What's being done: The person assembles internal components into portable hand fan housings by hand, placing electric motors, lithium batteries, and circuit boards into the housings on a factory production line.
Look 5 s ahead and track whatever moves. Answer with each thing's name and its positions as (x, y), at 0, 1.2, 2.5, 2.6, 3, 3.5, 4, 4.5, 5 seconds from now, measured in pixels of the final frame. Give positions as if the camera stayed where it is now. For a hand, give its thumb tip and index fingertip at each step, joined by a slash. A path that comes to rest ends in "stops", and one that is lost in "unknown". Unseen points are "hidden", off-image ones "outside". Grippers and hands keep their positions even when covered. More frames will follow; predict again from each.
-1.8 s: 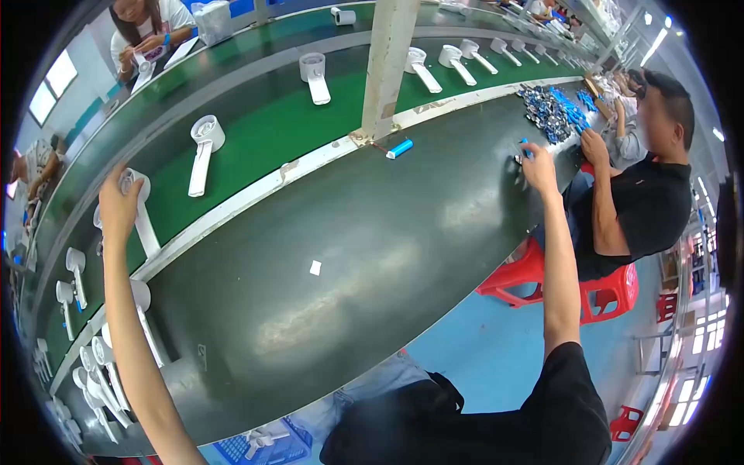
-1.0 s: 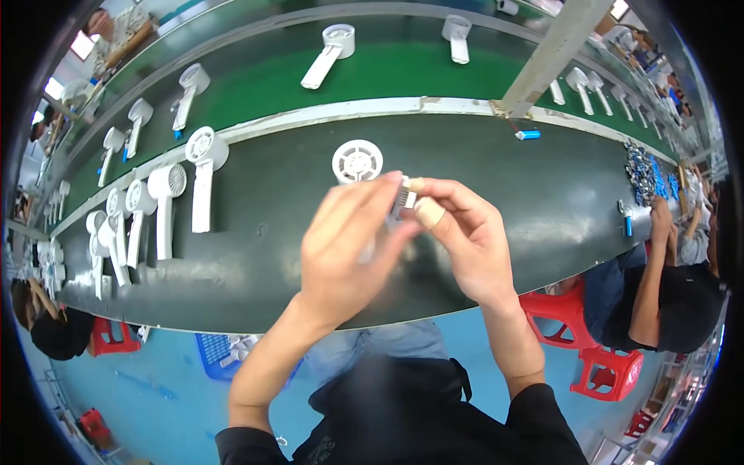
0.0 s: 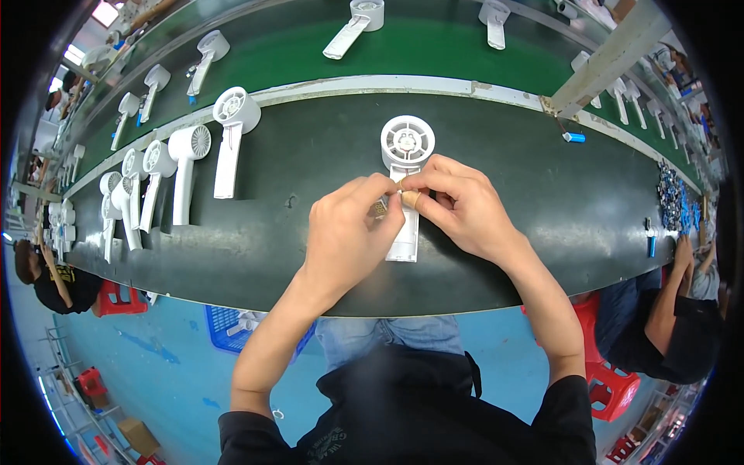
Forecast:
white hand fan housing: (406, 172) (406, 179) (401, 185) (402, 183) (225, 45) (233, 53) (200, 67) stops
white hand fan housing: (355, 26) (355, 26) (355, 26) (355, 26) (355, 26) (355, 26) (290, 54) (376, 203) (403, 190)
blue battery with circuit board: (381, 206) (391, 191) (372, 206) (385, 193) (214, 45) (196, 65) (180, 85) stops
blue battery with circuit board: (650, 241) (650, 241) (650, 241) (650, 241) (650, 241) (650, 241) (631, 219) (609, 196) (505, 194)
left hand: (395, 198)/(391, 193) (388, 205)/(390, 172) (393, 213)/(388, 180) (405, 217)/(390, 180) (227, 51)/(213, 34) (253, 34)/(234, 14) (305, 29)/(292, 6) (397, 181)/(378, 134) (431, 209)/(470, 164)
right hand: (412, 197)/(406, 185) (411, 188)/(411, 183) (416, 191)/(418, 177) (434, 173)/(436, 156) (429, 185)/(429, 162) (421, 200)/(425, 183) (647, 219)/(647, 211) (596, 202)/(608, 188) (496, 209)/(490, 149)

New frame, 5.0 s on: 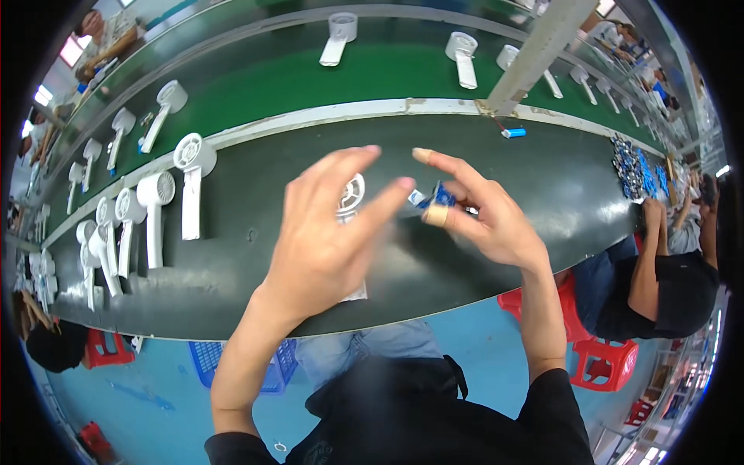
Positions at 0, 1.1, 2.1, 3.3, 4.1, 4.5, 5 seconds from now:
white hand fan housing: (351, 203) (351, 203) (344, 218) (340, 226) (197, 132) (170, 96) (157, 112)
white hand fan housing: (338, 37) (338, 37) hidden hidden (276, 46) (264, 67) (328, 182)
blue battery with circuit board: (432, 198) (307, 256) (326, 232) (325, 243) (169, 149) (163, 122) (145, 145)
left hand: (372, 223)/(397, 177) (330, 248)/(329, 241) (327, 247)/(328, 212) (330, 254)/(338, 225) (208, 141)/(190, 124) (169, 99)/(161, 94) (231, 94)/(231, 87)
right hand: (436, 214)/(424, 159) (351, 240)/(343, 231) (348, 230)/(343, 231) (351, 235)/(350, 230) (267, 62)/(280, 80) (270, 93)/(284, 100) (361, 240)/(358, 240)

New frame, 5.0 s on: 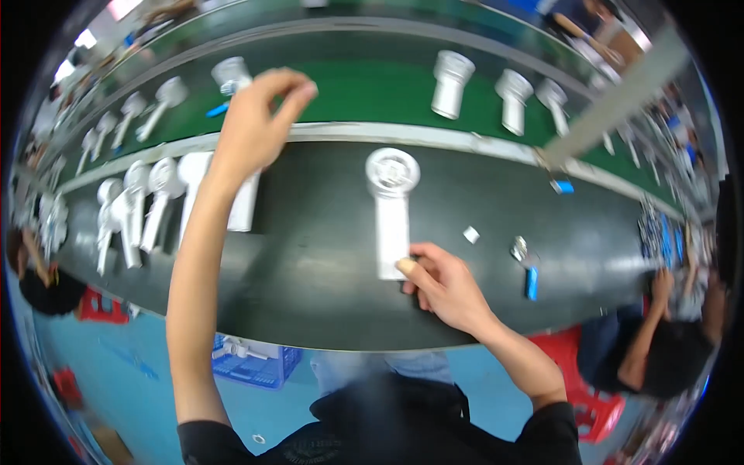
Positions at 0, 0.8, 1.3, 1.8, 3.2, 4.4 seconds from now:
white hand fan housing: (393, 207) (412, 226) (412, 226) (405, 228) (400, 232) (265, 71)
white hand fan housing: (451, 81) (451, 81) (451, 81) (451, 81) (451, 81) (372, 115)
blue battery with circuit board: (529, 274) (463, 261) (406, 265) (353, 269) (383, 242) (249, 69)
left hand: (308, 92)/(306, 83) (458, 270)/(460, 216) (401, 240)/(400, 231) (378, 205)/(375, 223) (376, 240)/(388, 215) (263, 77)/(257, 63)
right hand: (411, 267)/(405, 265) (447, 274)/(468, 243) (420, 232)/(414, 218) (390, 224)/(394, 211) (397, 224)/(402, 220) (376, 135)/(387, 147)

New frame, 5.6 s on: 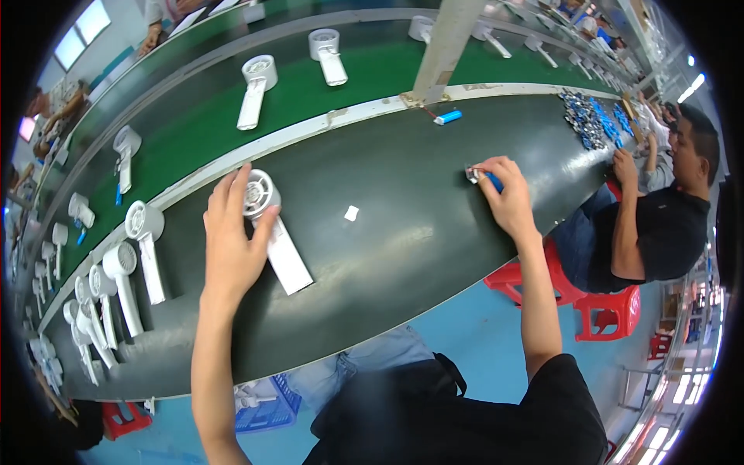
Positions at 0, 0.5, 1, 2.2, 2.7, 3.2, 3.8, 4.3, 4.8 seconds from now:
white hand fan housing: (273, 227) (241, 230) (241, 230) (261, 231) (264, 229) (269, 229) (278, 227) (284, 227) (288, 224)
blue battery with circuit board: (486, 178) (266, 280) (198, 248) (230, 263) (235, 257) (235, 246) (261, 235) (267, 239) (271, 239)
left hand: (270, 211)/(248, 168) (310, 240)/(297, 208) (219, 225)/(231, 219) (260, 245)/(248, 222) (262, 241)/(258, 231) (256, 238)/(262, 227) (266, 248)/(256, 220) (266, 253)/(260, 228) (266, 253)/(263, 228)
right hand: (484, 176)/(482, 166) (326, 236)/(318, 233) (317, 217)/(310, 209) (281, 233)/(280, 228) (277, 238)/(273, 228) (281, 231)/(275, 220) (273, 226)/(277, 228) (284, 232)/(280, 226) (282, 231)/(279, 227)

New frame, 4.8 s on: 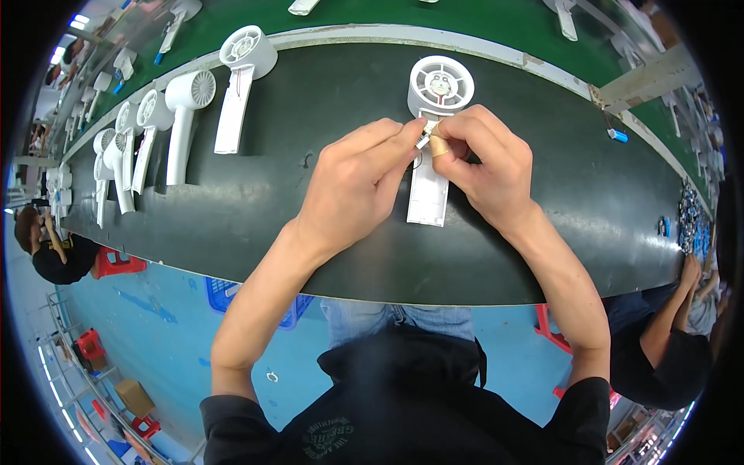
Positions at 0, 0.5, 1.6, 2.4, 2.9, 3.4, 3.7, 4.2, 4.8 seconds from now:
white hand fan housing: (434, 134) (433, 131) hidden (195, 5) stops
white hand fan housing: (303, 5) (303, 5) (303, 5) (453, 160) (473, 153) stops
blue battery with circuit board: (422, 141) (420, 141) hidden (171, 29) (171, 29) (171, 29) (171, 29) (171, 29) hidden
blue battery with circuit board: (665, 227) (665, 227) hidden (616, 203) hidden hidden hidden (451, 162) (420, 156)
left hand: (407, 153)/(425, 124) (405, 155)/(421, 124) outside (468, 141)/(464, 86) (520, 231)/(555, 181) (469, 192)/(466, 184) (440, 160)/(441, 155) (424, 160)/(422, 154) (429, 148)/(424, 163)
right hand: (438, 139)/(444, 132) (436, 140)/(442, 132) (655, 202)/(658, 205) (595, 208)/(604, 198) (562, 224)/(537, 208) (489, 179)/(480, 164) (463, 169)/(461, 153) (445, 165)/(450, 154) (448, 167)/(452, 155)

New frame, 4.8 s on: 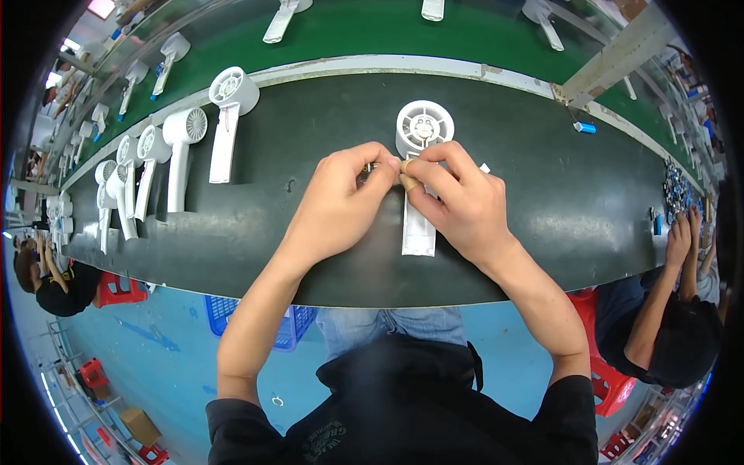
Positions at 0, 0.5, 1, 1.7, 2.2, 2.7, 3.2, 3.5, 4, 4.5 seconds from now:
white hand fan housing: (422, 166) (421, 169) (421, 174) (417, 175) (418, 180) (418, 183) (420, 179) (188, 31) (188, 53) (179, 57)
white hand fan housing: (285, 19) (285, 19) (285, 19) (285, 19) (285, 19) (285, 19) (285, 19) (285, 19) (285, 19) outside
blue battery with circuit board: (370, 171) (382, 188) (392, 175) (397, 176) (395, 180) (394, 188) (389, 188) (183, 39) (176, 83) (174, 80)
left hand: (393, 165)/(390, 179) (387, 185)/(386, 158) (393, 188)/(394, 161) (386, 194)/(404, 163) (386, 194)/(406, 163) (383, 197)/(405, 167) (424, 200)/(411, 163) (200, 38)/(187, 22) (196, 58)/(190, 47) (218, 3)/outside
right hand: (413, 181)/(413, 169) (419, 176)/(417, 163) (423, 176)/(421, 165) (418, 178)/(422, 170) (423, 179)/(425, 171) (421, 182)/(425, 174) (475, 146)/(478, 129) (470, 157)/(474, 140) (460, 173)/(461, 157) (500, 180)/(504, 165)

